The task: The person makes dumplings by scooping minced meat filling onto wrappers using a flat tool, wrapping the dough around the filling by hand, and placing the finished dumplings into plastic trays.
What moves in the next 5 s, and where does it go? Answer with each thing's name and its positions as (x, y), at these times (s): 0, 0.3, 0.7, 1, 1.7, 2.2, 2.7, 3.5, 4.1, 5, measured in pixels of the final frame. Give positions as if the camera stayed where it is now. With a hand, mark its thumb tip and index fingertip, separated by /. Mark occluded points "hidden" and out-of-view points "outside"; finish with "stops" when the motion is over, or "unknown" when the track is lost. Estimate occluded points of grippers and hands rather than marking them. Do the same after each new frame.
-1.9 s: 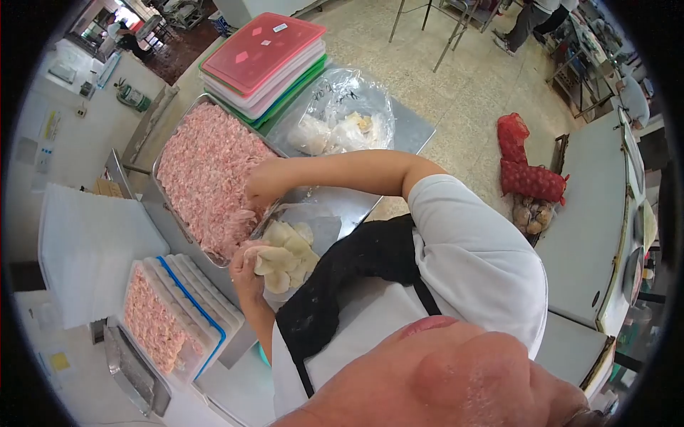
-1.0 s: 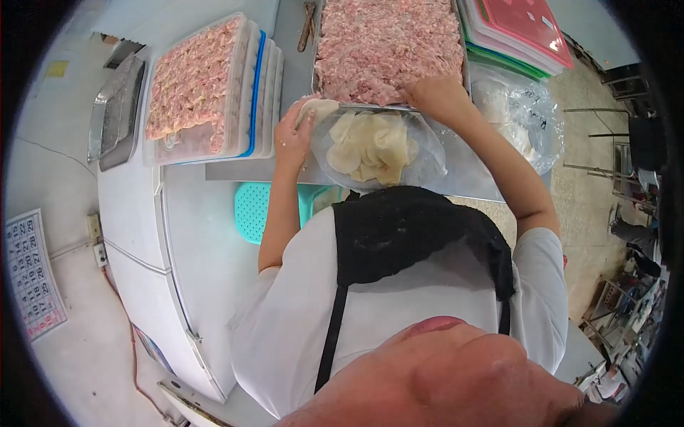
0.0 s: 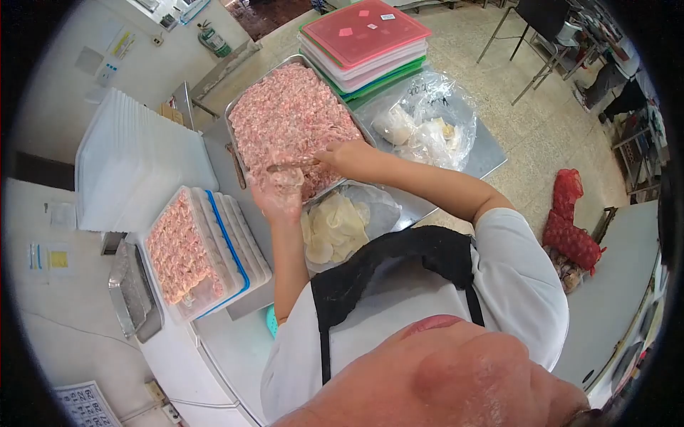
flat wooden spatula: (297, 163) (325, 152) (309, 176) (331, 146) (309, 178) (297, 192) (311, 147) (317, 161) (342, 179) (333, 167)
dumpling wrapper with meat filling: (283, 177) (275, 190) (284, 191) (272, 174) (279, 194) (279, 197) (276, 198) (287, 189) (298, 201) (306, 183)
left hand: (248, 176)/(270, 156) (240, 195)/(267, 172) (245, 179)/(263, 162) (281, 179)/(267, 159) (295, 190)/(289, 179) (298, 200)/(289, 185) (294, 198)/(282, 184) (307, 188)/(287, 171) (315, 198)/(302, 193) (328, 184)/(315, 168)
right hand: (332, 164)/(327, 159) (350, 156)/(344, 149) (334, 176)/(326, 164) (339, 153)/(333, 150) (329, 175)/(315, 169) (328, 189)/(321, 182) (339, 143)/(340, 141) (346, 152)/(345, 152) (364, 160)/(370, 156) (360, 157)/(349, 152)

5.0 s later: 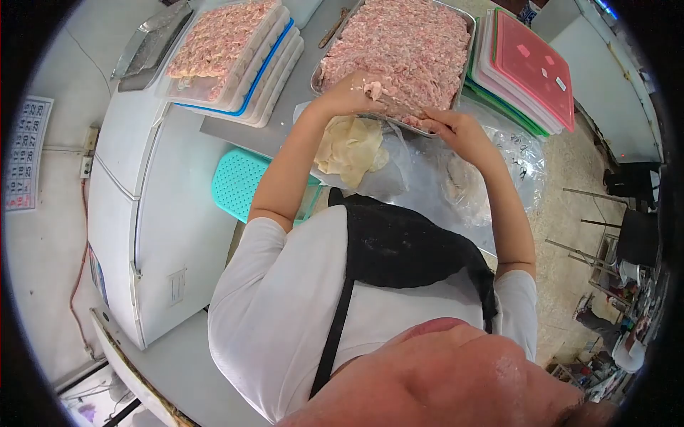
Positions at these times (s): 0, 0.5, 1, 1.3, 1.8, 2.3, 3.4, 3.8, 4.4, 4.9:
flat wooden spatula: (406, 106) (419, 98) (379, 91) (346, 86) (311, 79) (346, 101) (425, 103) (411, 92) (419, 103) (414, 129)
dumpling wrapper with meat filling: (373, 91) (362, 84) (350, 89) (308, 81) (178, 82) (208, 73) hidden hidden hidden hidden
left hand: (387, 111)/(392, 91) (379, 97)/(373, 73) (364, 108)/(360, 74) (319, 98)/(318, 80) (181, 94)/(178, 75) (211, 84)/(209, 50) (242, 66)/(241, 52) (204, 79)/(200, 63) (216, 70)/(219, 60) (353, 135)/(356, 127)
right hand: (433, 124)/(429, 111) (442, 114)/(445, 107) (419, 114)/(418, 100) (371, 105)/(375, 87) (326, 111)/(327, 105) (351, 138)/(352, 130) (454, 115)/(462, 118) (440, 106)/(446, 107) (443, 107)/(457, 110) (427, 129)/(441, 139)

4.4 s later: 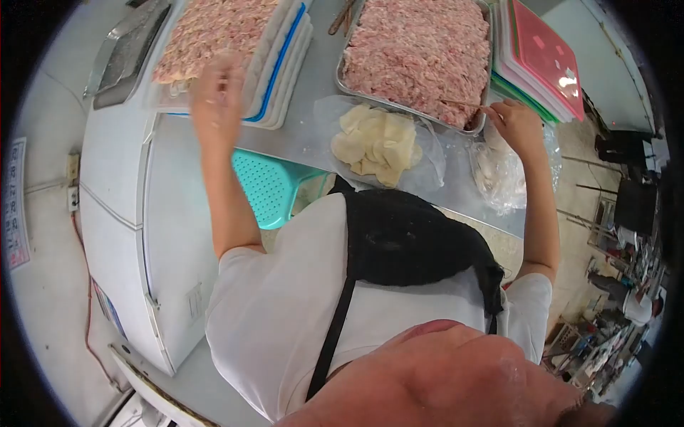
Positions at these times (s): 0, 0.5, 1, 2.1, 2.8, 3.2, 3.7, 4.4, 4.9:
flat wooden spatula: (462, 104) (454, 128) (464, 118) (449, 125) (446, 95) (439, 99) (458, 85) (442, 74) (468, 83)
dumpling wrapper with meat filling: hidden hidden (360, 108) (363, 68) (376, 57) (370, 74) (394, 72) (412, 66) (407, 66)
left hand: (240, 71)/(241, 58) (390, 134)/(391, 125) (350, 99)/(352, 87) (326, 51)/(352, 48) (356, 37)/(372, 34) (381, 86)/(364, 33) (404, 88)/(416, 64) (423, 82)/(422, 13) (415, 82)/(410, 49)
right hand: (488, 110)/(498, 112) (469, 129)/(479, 137) (466, 119)/(476, 122) (466, 123)/(467, 124) (477, 111)/(478, 104) (451, 106)/(448, 112) (484, 100)/(479, 92) (480, 102)/(475, 106) (493, 109)/(492, 100)

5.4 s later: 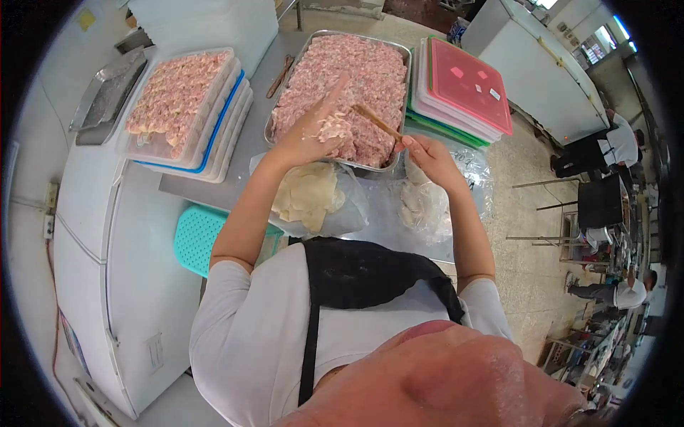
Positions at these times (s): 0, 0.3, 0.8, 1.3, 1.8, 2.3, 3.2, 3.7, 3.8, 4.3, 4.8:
flat wooden spatula: (377, 122) (374, 127) (362, 138) (375, 151) (356, 141) (291, 136) (297, 161) (328, 166) (333, 167) (380, 152) (377, 165)
dumpling wrapper with meat filling: (335, 129) (340, 134) (336, 135) (318, 131) (327, 140) (271, 134) (152, 145) (153, 132) (159, 130) hidden hidden
left hand: (344, 137)/(345, 78) (345, 144)/(346, 78) (345, 148)/(360, 114) (335, 141)/(326, 123) (345, 156)/(344, 138) (290, 151)/(287, 120) (150, 154)/(148, 121) (154, 147)/(159, 117) (157, 145)/(162, 119) (200, 152)/(202, 125) (313, 189)/(313, 180)
right hand: (404, 143)/(401, 148) (401, 136)/(403, 140) (398, 149)/(396, 138) (390, 157)/(390, 149) (390, 153)/(388, 142) (328, 155)/(327, 144) (305, 186)/(306, 180) (336, 200)/(337, 192) (343, 196)/(342, 192) (407, 153)/(420, 157) (393, 170)/(402, 175)

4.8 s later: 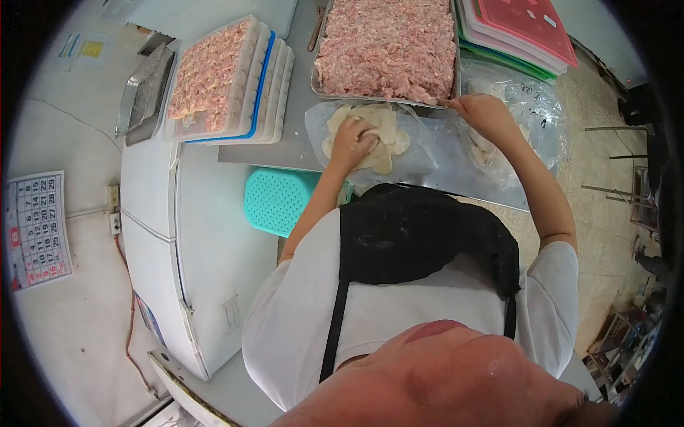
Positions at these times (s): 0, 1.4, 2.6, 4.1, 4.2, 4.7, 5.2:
flat wooden spatula: (436, 101) (361, 61) (396, 69) (256, 111) (260, 110) (344, 104) (383, 106)
dumpling wrapper with meat filling: (369, 135) (326, 49) (352, 71) (173, 132) (162, 135) (163, 126) (198, 113)
left hand: (373, 134)/(370, 124) (289, 36)/(330, 32) (372, 77)/(362, 69) (187, 141)/(175, 121) (172, 143)/(163, 123) (171, 133)/(149, 113) (206, 119)/(191, 92)
right hand: (454, 105)/(466, 111) (395, 82)/(393, 69) (429, 87)/(424, 74) (290, 129)/(291, 113) (293, 132)/(295, 118) (352, 139)/(354, 128) (392, 146)/(392, 134)

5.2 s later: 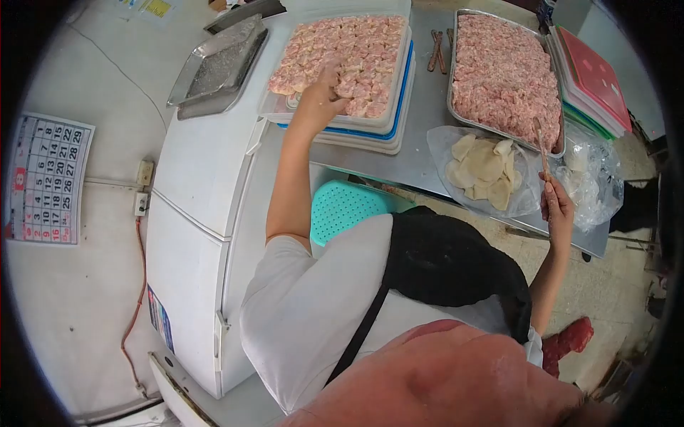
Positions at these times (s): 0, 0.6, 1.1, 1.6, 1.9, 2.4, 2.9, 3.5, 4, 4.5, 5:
flat wooden spatula: (542, 147) (562, 136) (562, 149) (571, 143) (560, 145) (558, 107) (528, 111) (537, 122) (527, 104) (561, 107) (549, 107)
dumpling wrapper with meat filling: hidden hidden hidden (486, 141) (514, 136) (520, 103) (497, 94) (489, 102) (506, 99) (540, 99) (522, 96)
left hand: (348, 101)/(337, 62) (376, 95)/(364, 69) (506, 157)/(508, 144) (481, 138)/(476, 138) (512, 135)/(510, 130) (520, 101)/(520, 94) (468, 67)/(498, 74) (465, 76)/(488, 82) (480, 63)/(508, 71) (550, 116)/(552, 92) (534, 104)/(527, 94)
right hand: (548, 183)/(542, 173) (587, 148)/(590, 150) (573, 145)/(575, 147) (579, 150)/(582, 151) (567, 154)/(570, 155) (569, 117)/(560, 118) (551, 131)/(549, 123) (557, 136)/(554, 141) (554, 132)/(552, 123) (585, 132)/(575, 126) (570, 127)/(566, 117)

